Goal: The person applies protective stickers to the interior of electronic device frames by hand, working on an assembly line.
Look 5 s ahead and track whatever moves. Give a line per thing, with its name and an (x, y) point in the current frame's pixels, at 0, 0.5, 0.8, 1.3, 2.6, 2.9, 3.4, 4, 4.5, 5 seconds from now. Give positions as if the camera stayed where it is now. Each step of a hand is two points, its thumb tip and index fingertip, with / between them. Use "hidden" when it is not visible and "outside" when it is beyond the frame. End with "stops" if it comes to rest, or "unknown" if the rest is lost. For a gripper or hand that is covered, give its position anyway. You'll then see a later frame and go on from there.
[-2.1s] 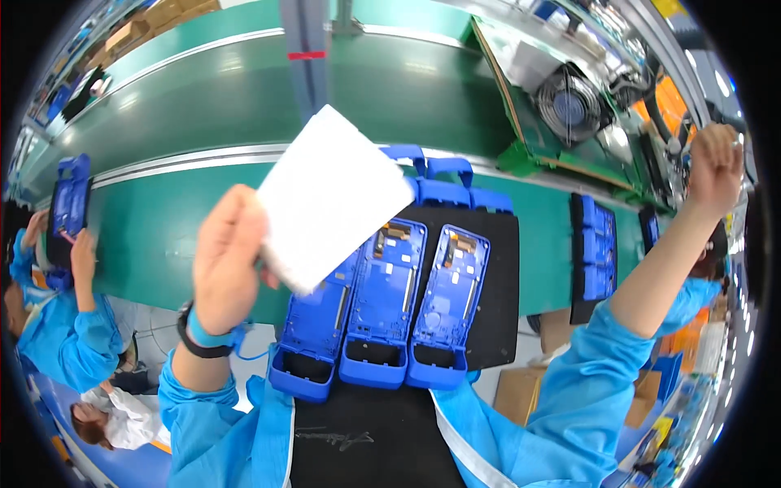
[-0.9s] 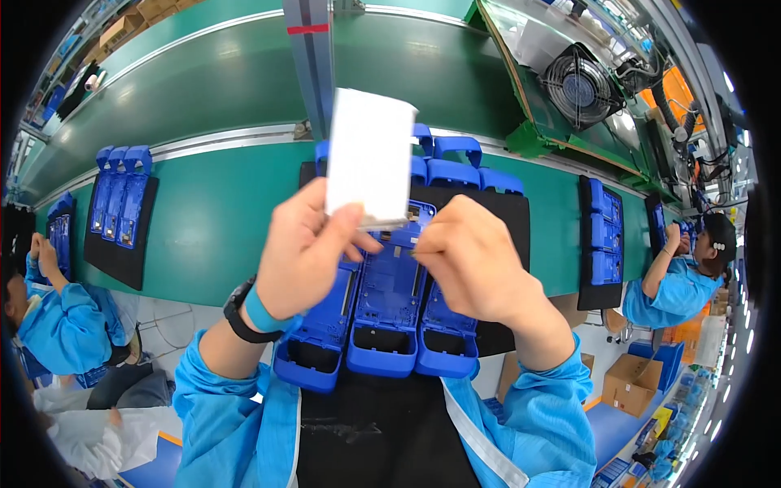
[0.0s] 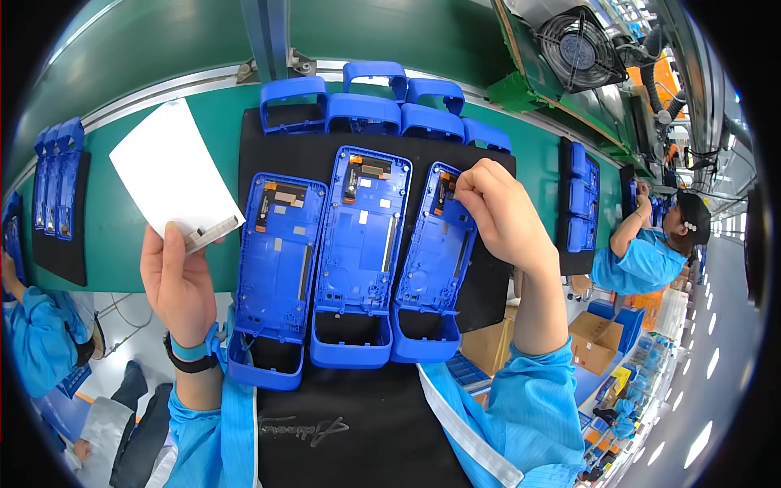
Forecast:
white sticker backing sheet: (176, 177) (177, 173) (179, 171) (183, 162) (359, 154) (306, 140) (220, 151) (213, 155) (218, 157) (235, 158)
left hand: (163, 234)/(175, 198) (163, 228)/(174, 192) (165, 228)/(178, 191) (166, 230)/(177, 188) (333, 235)/(348, 215) (282, 186)/(317, 180) (200, 197)/(239, 183) (194, 202)/(232, 186) (198, 204)/(235, 186) (212, 206)/(252, 186)
right hand: (466, 193)/(469, 193) (459, 195)/(465, 194) (461, 195)/(468, 194) (472, 211)/(476, 211) (362, 241)/(358, 229) (380, 231)/(379, 230) (389, 178)/(390, 173) (387, 176)/(392, 171) (403, 195)/(409, 192) (399, 198)/(404, 192)

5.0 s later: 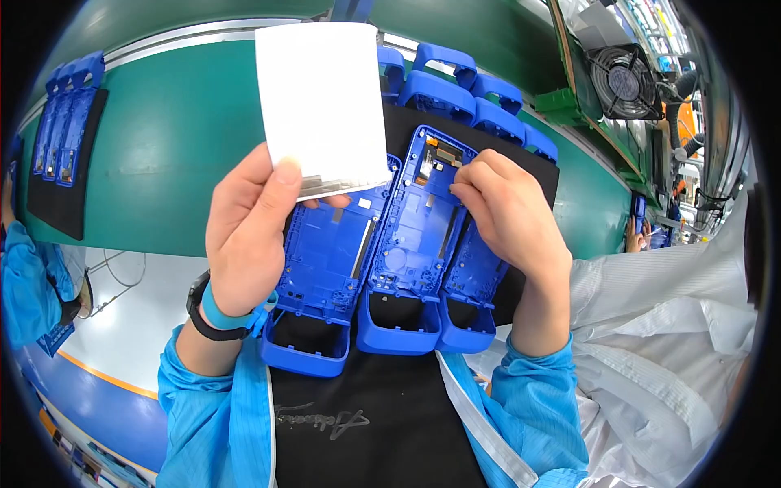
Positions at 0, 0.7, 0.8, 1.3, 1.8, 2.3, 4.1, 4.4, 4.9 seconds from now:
white sticker backing sheet: (322, 107) (369, 109) (364, 111) (220, 116) (232, 126) (233, 124) (307, 278) (306, 267) (296, 266)
left hand: (285, 156)/(331, 143) (334, 171)/(358, 199) (329, 167)/(355, 195) (197, 166)/(237, 144) (207, 176)/(248, 153) (207, 175)/(249, 151) (261, 305)/(293, 270) (271, 308)/(300, 275) (253, 288)/(281, 260)
right hand: (464, 188)/(470, 183) (375, 201)/(373, 190) (372, 198)/(370, 191) (382, 150)/(388, 150) (372, 168)/(379, 167) (371, 169)/(379, 166) (519, 219)/(534, 174) (547, 237)/(563, 225) (521, 279)/(538, 263)

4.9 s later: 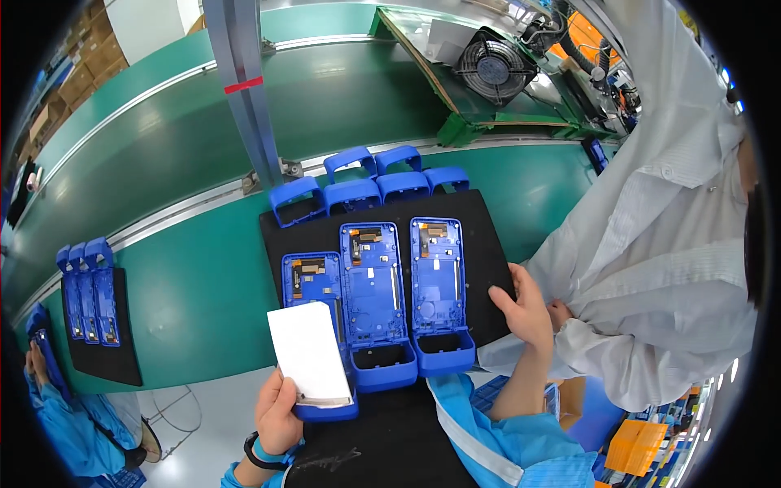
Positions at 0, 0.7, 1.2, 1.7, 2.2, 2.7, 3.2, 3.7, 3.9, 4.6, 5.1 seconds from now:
white sticker backing sheet: (310, 354) (280, 279) (437, 168) (484, 171) (493, 176) (454, 213) (331, 244) (366, 231) (372, 231) (369, 241) (307, 270)
black tray with three blue device frames: (376, 293) (398, 233) (457, 183) (491, 193) (508, 200) (501, 203) (542, 188) (534, 181) stops
left hand: (285, 378)/(299, 354) (248, 320)/(265, 277) (410, 183)/(430, 181) (464, 178)/(478, 183) (473, 180)/(485, 186) (433, 220)/(443, 227) (307, 268)/(324, 257) (350, 258)/(363, 270) (358, 265)/(363, 281) (356, 268)/(359, 294) (300, 303)/(308, 302)
right hand: (493, 285)/(504, 264) (516, 264)/(523, 221) (524, 203)/(531, 204) (539, 224)/(535, 225) (506, 244)/(494, 232) (530, 241)/(537, 242) (536, 204)/(535, 206) (431, 266)/(434, 252) (382, 286)/(385, 272) (382, 294)/(380, 285) (482, 212)/(482, 216)

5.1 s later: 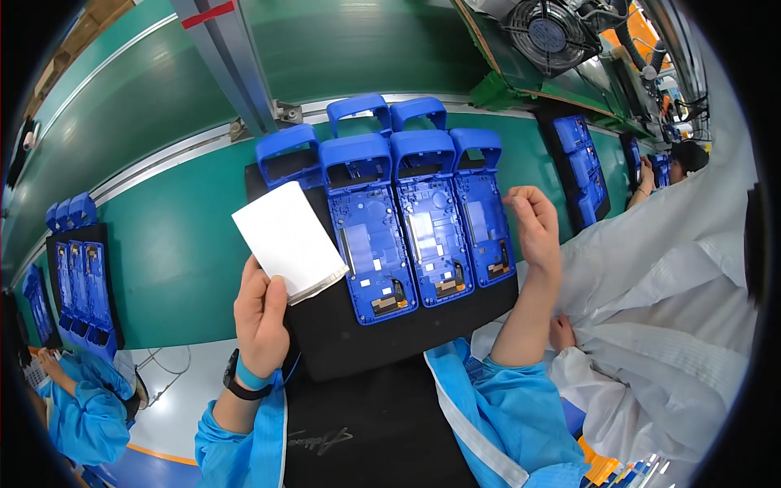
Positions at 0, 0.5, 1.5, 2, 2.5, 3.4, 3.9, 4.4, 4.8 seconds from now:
white sticker backing sheet: (289, 242) (244, 250) (210, 254) (210, 256) (205, 255) (209, 245) (338, 240) (343, 222) (265, 221)
black tray with three blue device frames: (400, 250) (379, 251) (356, 262) stops
left hand: (277, 283)/(288, 280) (234, 292)/(244, 270) (198, 301)/(214, 279) (197, 302)/(215, 282) (193, 304)/(209, 281) (194, 303)/(208, 275) (314, 282)/(316, 298) (336, 271)/(341, 295) (253, 265)/(269, 276)
right hand: (515, 195)/(513, 200) (471, 226)/(473, 228) (450, 258)/(450, 254) (447, 260)/(448, 256) (465, 261)/(468, 259) (468, 264)/(470, 262) (405, 286)/(405, 275) (355, 299)/(349, 288) (428, 249)/(426, 246)

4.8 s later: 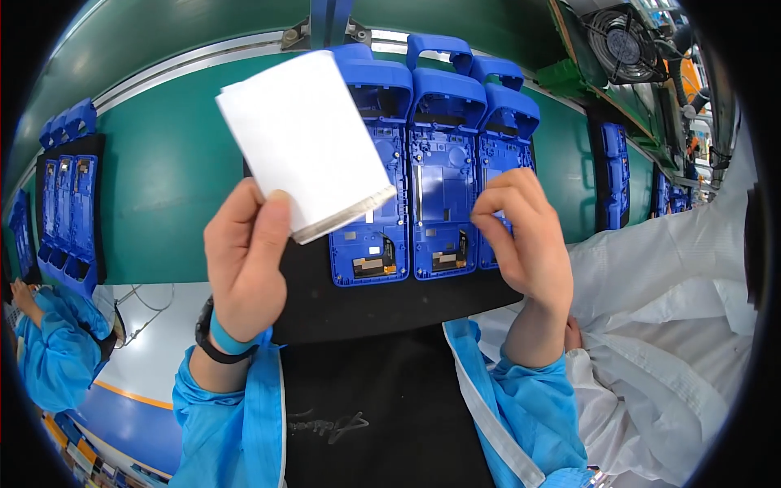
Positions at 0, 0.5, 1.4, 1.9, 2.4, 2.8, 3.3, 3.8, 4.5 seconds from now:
white sticker backing sheet: (305, 144) (314, 162) (370, 182) (308, 146) (317, 160) (319, 165) (346, 183) (346, 195) (245, 168)
left hand: (279, 198)/(295, 215) (288, 214)/(298, 235) (333, 227)/(334, 251) (274, 192)/(296, 209) (286, 208)/(302, 223) (290, 212)/(304, 232) (312, 226)/(320, 246) (300, 229)/(331, 228) (209, 216)/(240, 194)
right hand: (483, 218)/(487, 214) (452, 232)/(454, 225) (436, 248)/(442, 236) (479, 237)/(479, 231) (470, 247)/(469, 242) (468, 250)/(466, 239) (407, 250)/(405, 233) (388, 265)/(388, 254) (400, 229)/(396, 222)

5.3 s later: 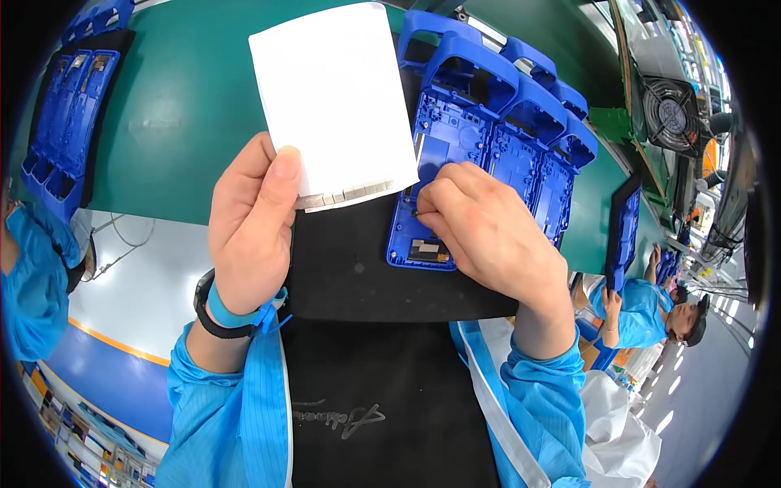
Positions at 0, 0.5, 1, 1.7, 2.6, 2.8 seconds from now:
white sticker backing sheet: (334, 106) (340, 109) (335, 112) (333, 113) (295, 125) (337, 181)
left hand: (277, 156)/(316, 135) (283, 151)/(326, 151) (279, 155)/(323, 154) (277, 159)/(317, 150) (252, 174)/(286, 169) (286, 214)/(310, 181)
right hand: (434, 218)/(437, 209) (439, 225)/(438, 215) (449, 237)/(447, 230) (449, 250)/(444, 237) (494, 251)/(522, 216) (560, 236)/(572, 226)

